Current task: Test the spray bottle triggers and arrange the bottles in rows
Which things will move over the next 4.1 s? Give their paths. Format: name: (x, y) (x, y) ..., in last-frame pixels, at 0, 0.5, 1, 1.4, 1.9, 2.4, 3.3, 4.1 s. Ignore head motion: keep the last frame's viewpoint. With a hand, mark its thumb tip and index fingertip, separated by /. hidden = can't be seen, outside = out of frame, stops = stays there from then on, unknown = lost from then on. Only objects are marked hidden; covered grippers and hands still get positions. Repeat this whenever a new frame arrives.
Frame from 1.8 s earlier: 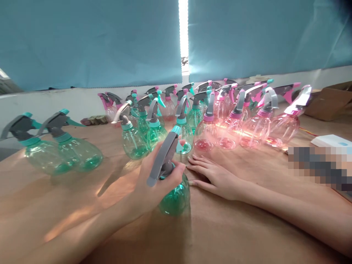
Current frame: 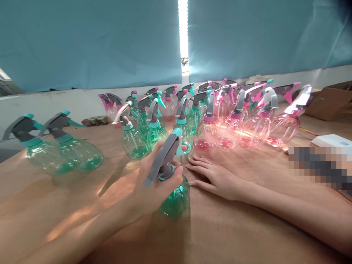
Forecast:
green spray bottle with grey head: (171, 178) (172, 187) (161, 196) (109, 208) (82, 191) (99, 159) (106, 149) (104, 143)
left hand: (180, 166)/(184, 147) (184, 174)/(184, 157) (169, 179)/(171, 155) (119, 188)/(117, 163) (89, 174)/(84, 149) (50, 176)/(55, 162) (80, 180)/(93, 172) (101, 183)/(105, 175)
right hand: (192, 186)/(185, 167) (191, 185)/(185, 168) (199, 209)/(181, 186) (132, 235)/(124, 194) (74, 227)/(89, 182) (94, 176)/(105, 149) (101, 161)/(112, 136) (128, 149)/(141, 129)

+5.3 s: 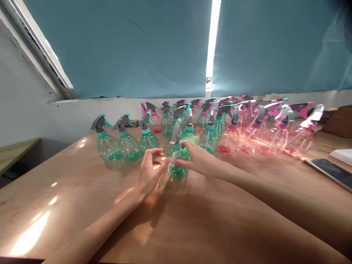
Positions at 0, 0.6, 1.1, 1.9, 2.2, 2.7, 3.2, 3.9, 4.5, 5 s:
green spray bottle with grey head: (177, 153) (209, 173) (213, 161) (219, 155) (219, 155) (216, 156) (215, 156) (216, 155) stops
left hand: (167, 157)/(162, 152) (216, 154)/(214, 146) (215, 150)/(219, 142) (219, 151)/(223, 147) (218, 153)/(221, 150) (217, 150)/(222, 140) stops
right hand: (173, 161)/(178, 148) (206, 198)/(203, 168) (222, 186)/(211, 166) (225, 191)/(211, 165) (225, 191)/(211, 164) (224, 190)/(210, 164) (222, 188)/(210, 165) (222, 181)/(211, 165) (220, 176)/(212, 164) (221, 176)/(212, 164)

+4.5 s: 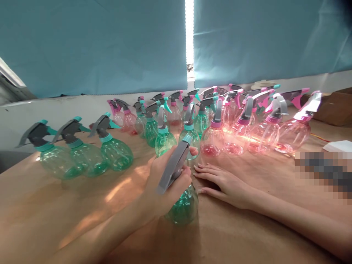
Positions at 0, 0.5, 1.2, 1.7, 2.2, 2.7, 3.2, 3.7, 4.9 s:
left hand: (186, 171)/(196, 154) (186, 170)/(194, 157) (185, 170)/(192, 162) (186, 167)/(192, 153) (185, 165)/(192, 152) (185, 165)/(192, 152) (186, 166)/(192, 152) (185, 165)/(192, 151) (185, 171)/(187, 171)

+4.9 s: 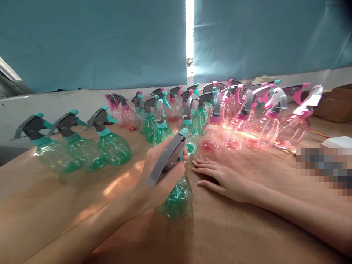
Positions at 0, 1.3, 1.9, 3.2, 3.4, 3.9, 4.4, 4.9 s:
left hand: (182, 163)/(185, 163) (185, 158)/(184, 141) (184, 161)/(186, 142) (183, 164)/(183, 159) (183, 162)/(188, 147) (184, 159)/(188, 144) (185, 156)/(185, 139) (188, 155)/(186, 140)

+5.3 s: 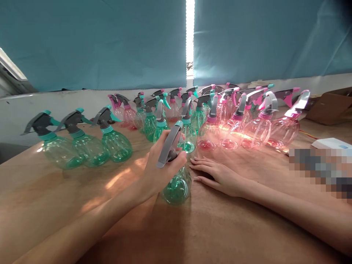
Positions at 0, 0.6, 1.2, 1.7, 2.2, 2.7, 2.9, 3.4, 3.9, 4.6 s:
green spray bottle with grey head: (175, 166) (172, 169) (174, 168) (169, 173) (139, 151) (135, 142) (136, 140) (136, 137) stops
green spray bottle with grey head: (161, 125) (161, 125) (161, 125) (161, 125) (161, 125) (161, 125) (161, 125) (161, 125) (161, 125) (163, 169)
left hand: (184, 152)/(183, 143) (180, 156)/(180, 153) (182, 153)/(185, 142) (184, 160)/(178, 144) (113, 170)/(112, 164) (122, 181)/(123, 175) (123, 181)/(125, 175) (126, 179)/(127, 174) (127, 178)/(127, 173) (156, 171)/(150, 152)
right hand: (196, 180)/(188, 168) (196, 180)/(187, 168) (197, 187)/(190, 168) (159, 198)/(161, 164) (131, 165)/(142, 145) (128, 151)/(140, 140) (129, 149)/(142, 137) (155, 144)/(161, 140) (151, 138)/(166, 123) (154, 177)/(167, 161)

